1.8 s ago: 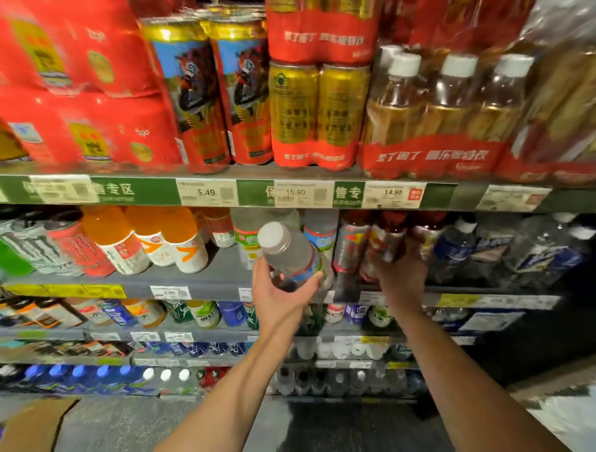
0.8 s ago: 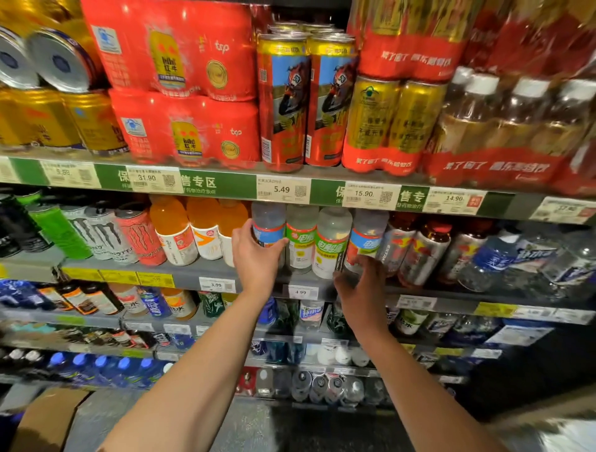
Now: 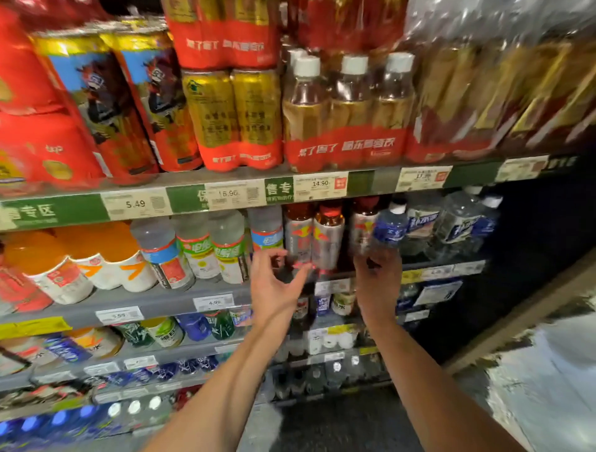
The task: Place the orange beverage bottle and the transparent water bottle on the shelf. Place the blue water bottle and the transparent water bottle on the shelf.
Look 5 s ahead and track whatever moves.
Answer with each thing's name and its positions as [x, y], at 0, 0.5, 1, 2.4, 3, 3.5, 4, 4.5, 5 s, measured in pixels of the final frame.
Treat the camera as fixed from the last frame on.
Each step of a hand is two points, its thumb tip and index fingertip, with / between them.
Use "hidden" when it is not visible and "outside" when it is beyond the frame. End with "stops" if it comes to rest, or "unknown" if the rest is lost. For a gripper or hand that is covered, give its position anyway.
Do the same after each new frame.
blue water bottle with white cap: [388, 233] [397, 228] [395, 229] [337, 278] [419, 254] [453, 227] [441, 228] [442, 235] [442, 235]
clear water bottle with blue and yellow label: [456, 224] [456, 224] [460, 218] [401, 226] [425, 217] [395, 225] [392, 224] [395, 232] [395, 232]
left hand: [307, 265]/[285, 254] [414, 236]/[392, 214] [419, 231]/[393, 211] [349, 283]/[328, 267] [461, 259]/[437, 234] [417, 236]/[376, 222] [416, 234]/[381, 226] [384, 251]/[351, 246] [226, 276]/[193, 273]
right hand: [356, 253]/[366, 246] [457, 242]/[470, 240] [446, 230]/[469, 220] [379, 239]/[396, 235] [421, 289]/[425, 250] [448, 240]/[464, 221] [441, 245]/[460, 225] [405, 257]/[412, 241] [274, 282]/[285, 265]

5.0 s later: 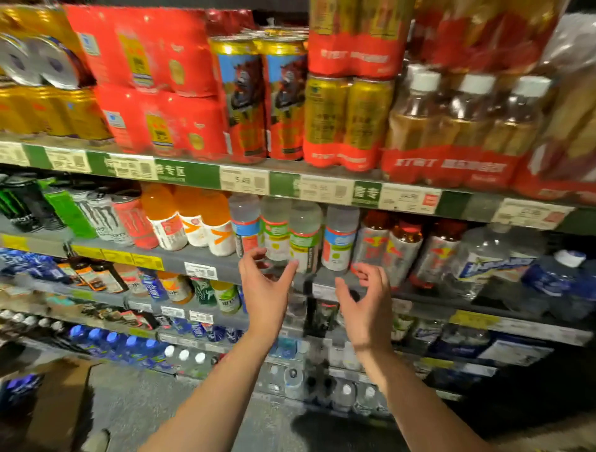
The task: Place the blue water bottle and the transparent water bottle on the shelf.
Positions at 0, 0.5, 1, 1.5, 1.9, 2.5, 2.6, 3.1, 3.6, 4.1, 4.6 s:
clear bottle with blue and red label: [247, 226] [246, 223] [245, 223] [212, 242] [171, 247] [178, 243] [189, 239] [288, 238] [302, 238] [303, 237] [300, 258]
clear bottle with green label: [304, 238] [305, 237] [304, 239] [314, 248] [255, 234] [244, 230] [227, 225] [232, 216] [241, 226] [244, 229] [243, 238]
left hand: [295, 261]/[268, 250] [257, 229]/[225, 212] [260, 231]/[233, 216] [229, 245]/[197, 231] [181, 255]/[155, 233] [176, 252]/[168, 227] [189, 248]/[179, 221] [261, 247]/[254, 230] [253, 234]/[225, 219] [253, 242]/[227, 231] [275, 317]/[259, 301]
right hand: [337, 279]/[350, 266] [286, 249]/[310, 237] [285, 247]/[315, 237] [283, 254]/[321, 243] [216, 241]/[257, 231] [222, 238]/[252, 224] [207, 244]/[227, 220] [255, 255]/[289, 240] [284, 248]/[308, 235] [287, 258]/[312, 241] [285, 333]/[310, 317]

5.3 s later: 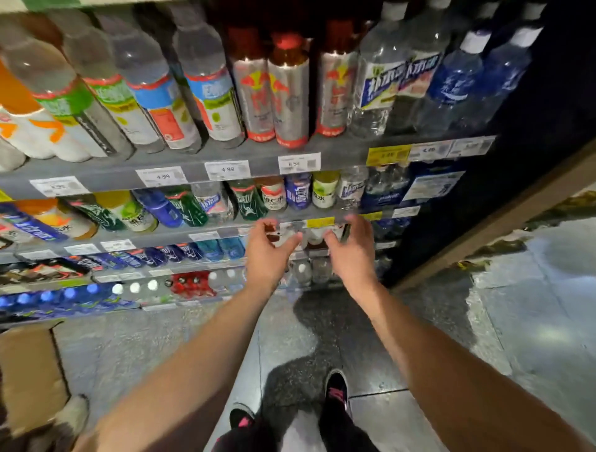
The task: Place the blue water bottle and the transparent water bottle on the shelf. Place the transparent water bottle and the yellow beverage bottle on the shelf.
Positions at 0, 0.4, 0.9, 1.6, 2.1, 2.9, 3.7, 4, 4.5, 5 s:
yellow drink bottle: [325, 189] [325, 189] [322, 186] [318, 206] [277, 223] [213, 199] stops
clear water bottle with blue and pink label: [213, 201] [213, 201] [213, 201] [213, 201] [212, 196] [163, 238] [224, 222] [270, 210] [322, 189] [325, 185]
left hand: [301, 233]/[281, 226] [296, 213]/[278, 209] [285, 212]/[269, 208] [238, 209]/[213, 207] [230, 198]/[200, 202] [176, 244]/[148, 241] [203, 233]/[210, 225] [260, 227]/[258, 218] [268, 209]/[238, 204] [262, 196]/[233, 194]
right hand: [329, 236]/[346, 226] [318, 197]/[337, 181] [307, 180]/[325, 165] [300, 214]/[326, 197] [260, 228]/[286, 215] [195, 207]/[217, 191] [201, 234]/[227, 218] [251, 218]/[274, 203] [304, 192]/[331, 178] [306, 187]/[334, 172]

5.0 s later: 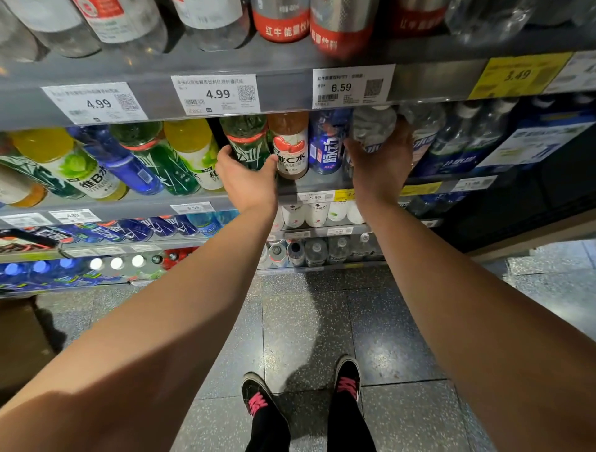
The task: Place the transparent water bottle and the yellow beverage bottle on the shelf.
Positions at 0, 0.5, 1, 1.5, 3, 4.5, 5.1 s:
dark blue drink bottle with blue cap: [328, 142] [328, 139] [320, 135] [319, 138] [61, 214] outside outside
orange drink bottle: [14, 186] [14, 186] [14, 186] [14, 186] [2, 167] outside outside
green drink bottle with red ring: [248, 144] [239, 143] [239, 143] [241, 149] [244, 158] stops
left hand: [274, 153]/[232, 148] [264, 154]/[233, 147] [263, 153]/[225, 144] [255, 166]/[230, 161] [16, 183]/outside outside outside
right hand: [345, 139]/[390, 116] [310, 154]/[348, 141] [298, 147]/[341, 137] [292, 153]/[342, 134] [22, 239]/[71, 207] outside/[8, 156] outside

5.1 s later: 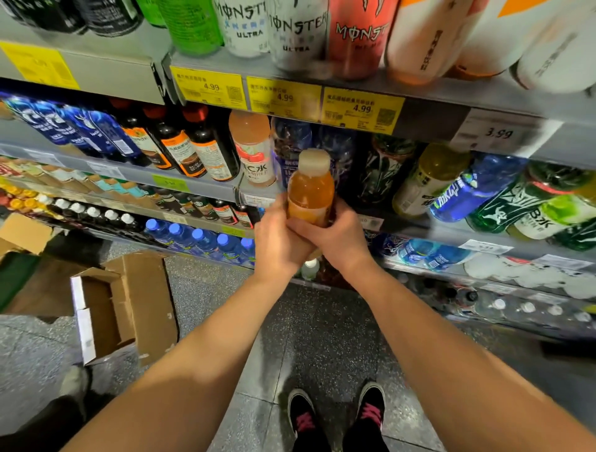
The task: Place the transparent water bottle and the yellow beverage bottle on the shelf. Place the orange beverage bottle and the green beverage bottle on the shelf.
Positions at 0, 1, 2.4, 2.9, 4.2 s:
orange drink bottle: [310, 198] [350, 226] outside outside outside
pale orange drink bottle with red and white label: [253, 149] [249, 168] outside outside [563, 265]
left hand: [322, 236]/[308, 201] [275, 182]/[244, 164] outside outside [591, 292]/[544, 273]
right hand: [287, 224]/[311, 200] [330, 237]/[348, 220] outside outside outside

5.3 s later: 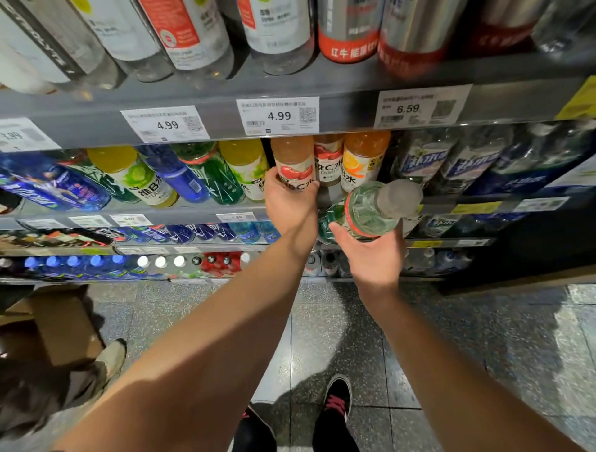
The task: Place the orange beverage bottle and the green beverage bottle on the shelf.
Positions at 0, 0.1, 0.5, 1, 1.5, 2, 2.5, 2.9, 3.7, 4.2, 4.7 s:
yellow drink bottle: [247, 168] [247, 168] [247, 168] [247, 168] [247, 168] [247, 168] [247, 168] [247, 168] [247, 170] [261, 167] [270, 172]
green drink bottle with red ring: [365, 213] [360, 213] [273, 222] [155, 221] [184, 224] [158, 211] [103, 181] [110, 172] stops
yellow drink bottle: [135, 176] [135, 176] [135, 176] [135, 176] [137, 169] [102, 192] [41, 238] [33, 242] [124, 225] [153, 222] [164, 223]
left hand: [317, 181]/[287, 171] [310, 192]/[278, 184] [218, 218]/[199, 213] [148, 199]/[121, 186] [162, 182]/[138, 171] [134, 204]/[113, 195] [74, 242]/[65, 245] [64, 252]/[61, 246] [160, 241]/[142, 226] [185, 238]/[174, 233] [195, 239]/[185, 233]
right hand: [332, 222]/[368, 205] [330, 221]/[366, 202] [246, 237]/[259, 217] [139, 232]/[167, 207] [156, 235]/[206, 215] [129, 222]/[178, 202] [86, 198]/[125, 178] [95, 180]/[133, 168] [211, 183]/[252, 170] [228, 176]/[269, 154] [229, 182]/[279, 166]

